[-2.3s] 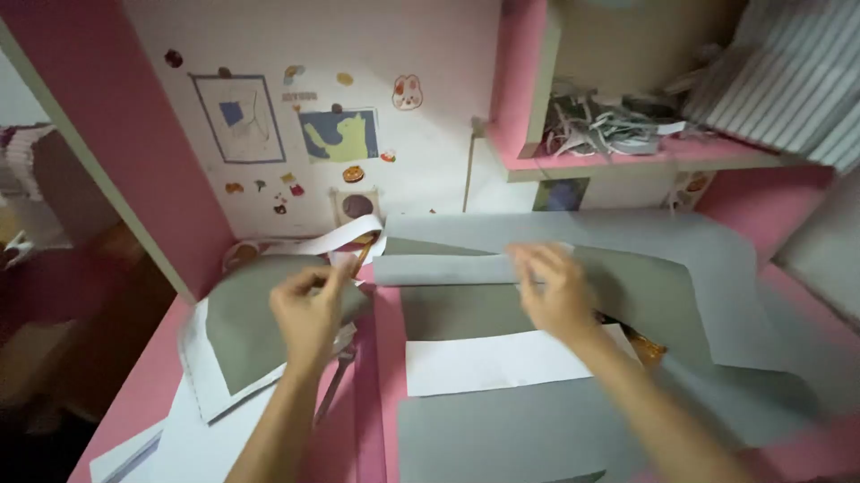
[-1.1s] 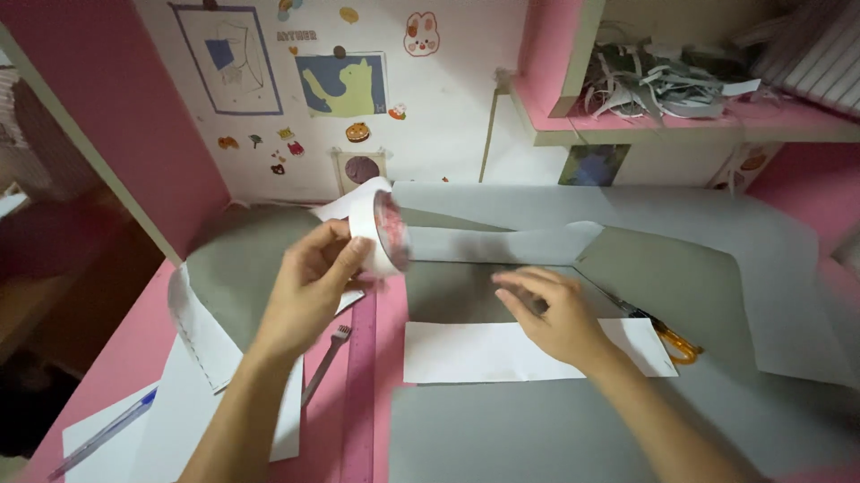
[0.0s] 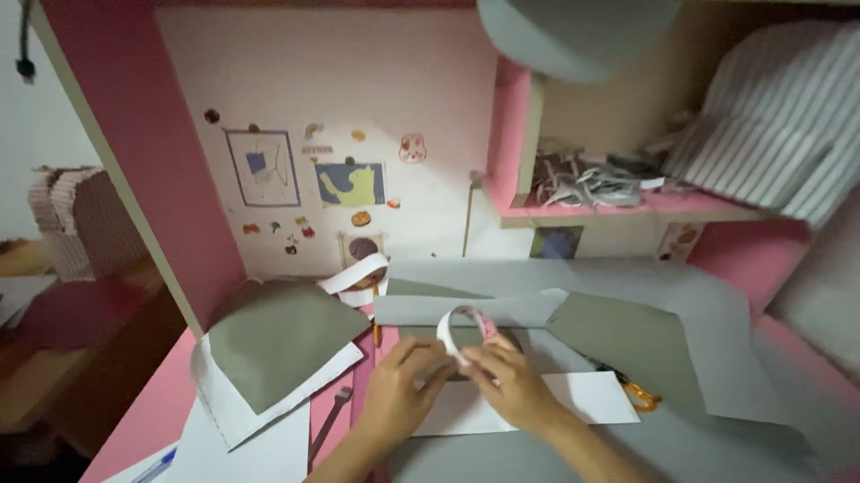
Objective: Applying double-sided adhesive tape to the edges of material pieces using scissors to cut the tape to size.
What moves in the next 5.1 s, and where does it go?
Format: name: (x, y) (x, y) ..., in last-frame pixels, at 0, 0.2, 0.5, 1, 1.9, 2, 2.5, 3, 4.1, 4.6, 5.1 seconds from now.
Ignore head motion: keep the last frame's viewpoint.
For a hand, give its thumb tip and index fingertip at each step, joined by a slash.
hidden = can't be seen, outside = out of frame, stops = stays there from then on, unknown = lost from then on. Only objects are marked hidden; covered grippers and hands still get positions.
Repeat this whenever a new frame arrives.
roll of white double-sided tape: (466, 334) (466, 338) (462, 350) (462, 344) (453, 339) (454, 337) (457, 332) (468, 334) (448, 352) (455, 372) (437, 342)
orange-handled scissors: (622, 382) (622, 382) (622, 382) (622, 382) (622, 382) (622, 382) (622, 382) (622, 382) (605, 365) (654, 372) (501, 407)
long white rectangular strip: (524, 404) (524, 404) (524, 404) (524, 404) (524, 404) (524, 404) (524, 404) (524, 404) (524, 404) (530, 411) (509, 427)
left hand: (449, 367)/(452, 357) (447, 376)/(449, 351) (438, 373)/(446, 373) (445, 373)/(443, 367) (435, 354)/(434, 354) (437, 355)/(437, 349) (433, 348)/(435, 349) (426, 349)/(425, 349) (429, 384)/(415, 355) (429, 380)/(418, 363) (422, 353)/(383, 337)
right hand: (463, 370)/(460, 358) (462, 377)/(456, 360) (461, 383)/(464, 373) (458, 378)/(467, 374) (460, 368)/(453, 359) (461, 367)/(453, 358) (459, 362)/(461, 349) (483, 357)/(471, 348) (621, 391)/(611, 372) (686, 384)/(644, 370) (496, 431)/(476, 399)

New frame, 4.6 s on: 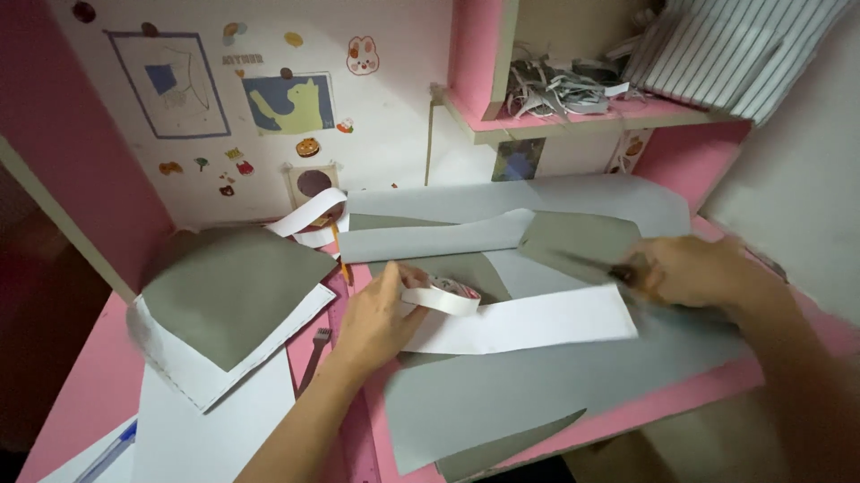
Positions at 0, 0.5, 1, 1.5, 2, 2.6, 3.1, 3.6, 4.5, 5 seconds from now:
roll of white double-sided tape: (447, 294) (427, 265) (413, 250) (403, 249) (418, 258) (414, 263) (414, 270) (404, 270) (395, 315) (399, 311)
orange-handled scissors: (622, 272) (490, 324) (438, 319) (423, 316) (458, 300) (465, 316) (439, 324) (403, 328) (493, 309) (499, 298)
long white rectangular strip: (519, 322) (501, 340) stops
left hand: (421, 306)/(407, 290) (412, 278)/(367, 267) (383, 274)/(347, 262) (381, 271)/(341, 264) (388, 265)/(355, 260) (394, 264)/(362, 261) (357, 247)/(358, 265) (341, 251)/(341, 261) (399, 289)/(378, 253) (415, 320)/(400, 262)
right hand: (667, 274)/(624, 269) (505, 341)/(476, 316) (445, 332)/(444, 356) (425, 337)/(421, 335) (491, 298)/(489, 322) (493, 311)/(471, 331) (462, 326)/(450, 345) (423, 329)/(400, 352) (513, 337)/(495, 308) (524, 316)/(490, 293)

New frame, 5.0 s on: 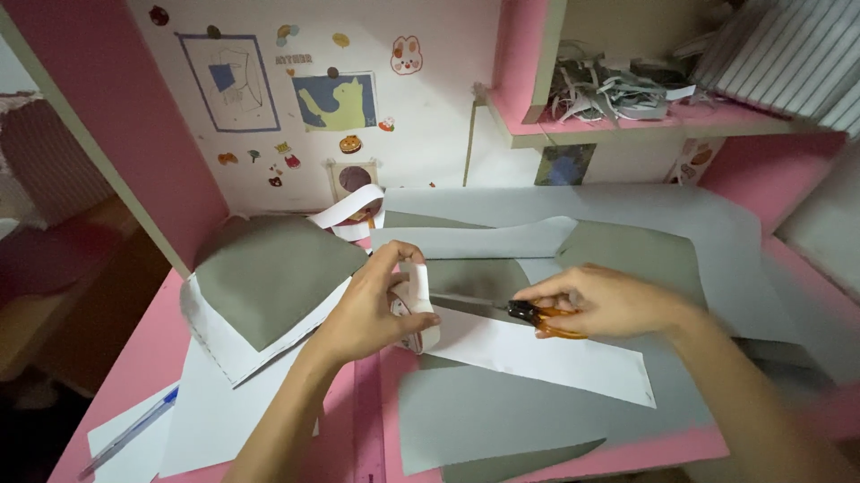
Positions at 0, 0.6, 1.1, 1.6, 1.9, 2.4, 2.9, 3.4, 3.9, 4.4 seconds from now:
roll of white double-sided tape: (414, 315) (414, 319) (414, 320) (377, 353) (161, 318) outside hidden hidden hidden hidden
orange-handled scissors: (524, 310) (520, 313) (522, 304) (568, 260) (549, 273) (544, 275) (543, 276) (553, 269) (591, 245) (482, 269)
long white rectangular strip: (524, 352) (524, 352) (524, 352) (524, 352) (524, 352) (524, 352) (524, 352) (530, 358) (488, 317) (482, 313)
small piece of white tape: hidden hidden (424, 273) (405, 296) (304, 298) (147, 301) (2, 303) (474, 283) (448, 257) (417, 258)
left hand: (429, 326)/(419, 267) (429, 328)/(420, 270) (435, 326)/(422, 258) (397, 367)/(406, 301) (149, 369)/(139, 328) outside (18, 347)/outside (450, 360)/(468, 299) (450, 317)/(443, 264) (407, 252)/(378, 198)
right hand: (543, 334)/(512, 306) (549, 332)/(514, 311) (547, 321)/(515, 298) (563, 273)/(570, 259) (559, 291)/(554, 265) (555, 298)/(551, 273) (554, 295)/(550, 273) (563, 288)/(557, 262) (587, 264)/(597, 239) (498, 277)/(475, 273)

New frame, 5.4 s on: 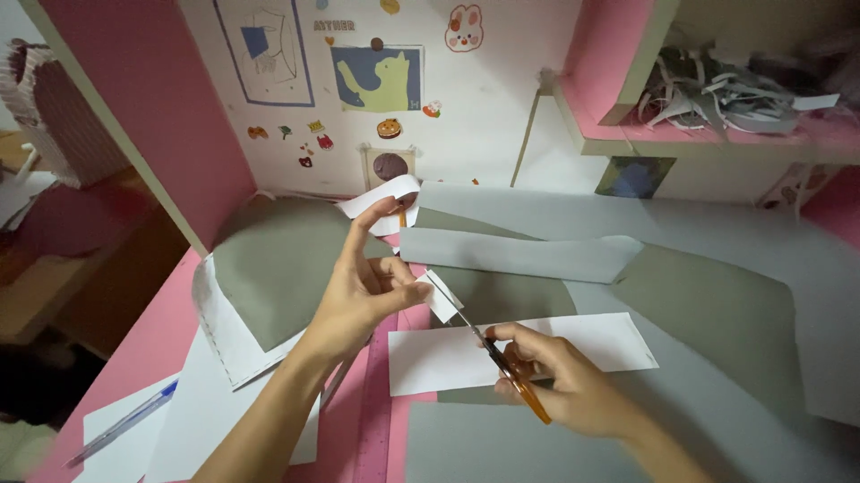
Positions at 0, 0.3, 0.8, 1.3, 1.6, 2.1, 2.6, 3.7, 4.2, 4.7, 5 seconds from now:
orange-handled scissors: (497, 356) (495, 354) (500, 354) (505, 355) (505, 354) (559, 297) (553, 301) (547, 305) (547, 309) (536, 311) (516, 356)
small piece of white tape: (439, 297) (438, 296) (413, 228) (429, 264) (432, 262) (431, 298) (414, 299) (399, 295) (398, 283) (431, 264) (450, 301)
left hand: (428, 291)/(399, 204) (427, 291)/(398, 205) (432, 286)/(439, 274) (440, 301)/(437, 304) (442, 308)/(441, 308) (437, 343)/(430, 344) (420, 347)/(411, 342) (407, 367)/(409, 330) (401, 350)/(408, 311) (418, 273)/(392, 220) (441, 296)/(416, 237)
right hand: (494, 387)/(476, 346) (495, 382)/(480, 344) (507, 394)/(494, 347) (512, 389)/(498, 343) (512, 389)/(497, 342) (553, 327)/(566, 291) (551, 330)/(571, 290) (549, 335)/(566, 297) (551, 338)/(563, 301) (526, 345)/(538, 301) (513, 387)/(500, 343)

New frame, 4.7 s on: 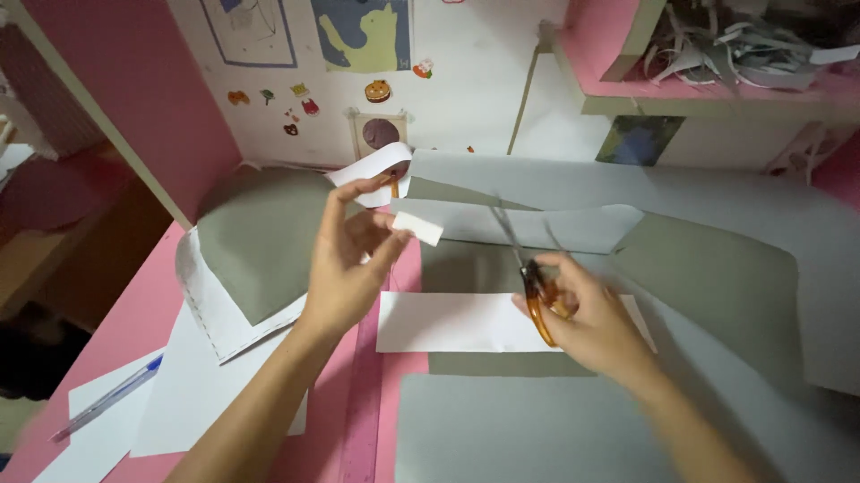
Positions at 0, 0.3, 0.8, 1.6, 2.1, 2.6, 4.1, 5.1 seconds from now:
orange-handled scissors: (529, 278) (508, 323) (500, 320) (497, 315) (514, 292) (505, 306) (661, 267) (638, 246)
small piece of white tape: (418, 228) (438, 266) (434, 258) (430, 261) (404, 260) (418, 241) hidden hidden
left hand: (405, 237)/(376, 181) (428, 261)/(401, 199) (423, 254)/(390, 189) (419, 258)/(391, 191) (412, 262)/(412, 215) (432, 281)/(434, 274) (659, 338)/(639, 289) (650, 327)/(659, 283)
right hand: (518, 313)/(531, 268) (504, 355)/(491, 311) (495, 355)/(484, 308) (496, 348)/(482, 304) (508, 329)/(507, 281) (525, 333)/(504, 290) (694, 319)/(675, 238) (658, 287)/(655, 252)

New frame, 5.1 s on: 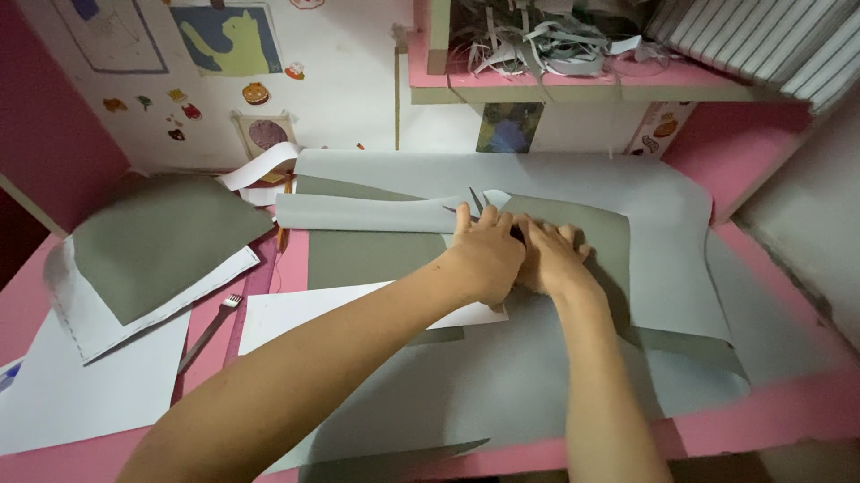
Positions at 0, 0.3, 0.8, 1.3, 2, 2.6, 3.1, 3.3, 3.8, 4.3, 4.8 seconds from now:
orange-handled scissors: (494, 224) (480, 217) (497, 235) (506, 221) (460, 208) (385, 257) (398, 242) (393, 242) (363, 291) (353, 285) (352, 281)
long white rectangular strip: (363, 309) (363, 309) (363, 309) (371, 301) (387, 305) stops
small piece of white tape: hidden hidden hidden hidden (340, 222) (353, 267) (353, 254) (347, 258) (302, 219) (309, 226) (310, 228)
left hand: (492, 292)/(503, 254) (492, 265)/(508, 226) (486, 296)/(469, 248) (494, 296)/(479, 282) (331, 230)/(310, 190) (325, 286)/(334, 231) (341, 260)/(345, 249) (344, 260)/(344, 262) (296, 224)/(307, 228) (305, 230)/(316, 227) (306, 231)/(315, 231)
right hand: (512, 259)/(511, 228) (491, 266)/(510, 240) (510, 274)/(512, 230) (488, 249)/(505, 221) (442, 226)/(467, 187) (370, 290)/(386, 237) (372, 271)/(391, 224) (371, 267)/(385, 222) (339, 312)/(349, 283) (327, 312)/(338, 275) (328, 308)/(340, 277)

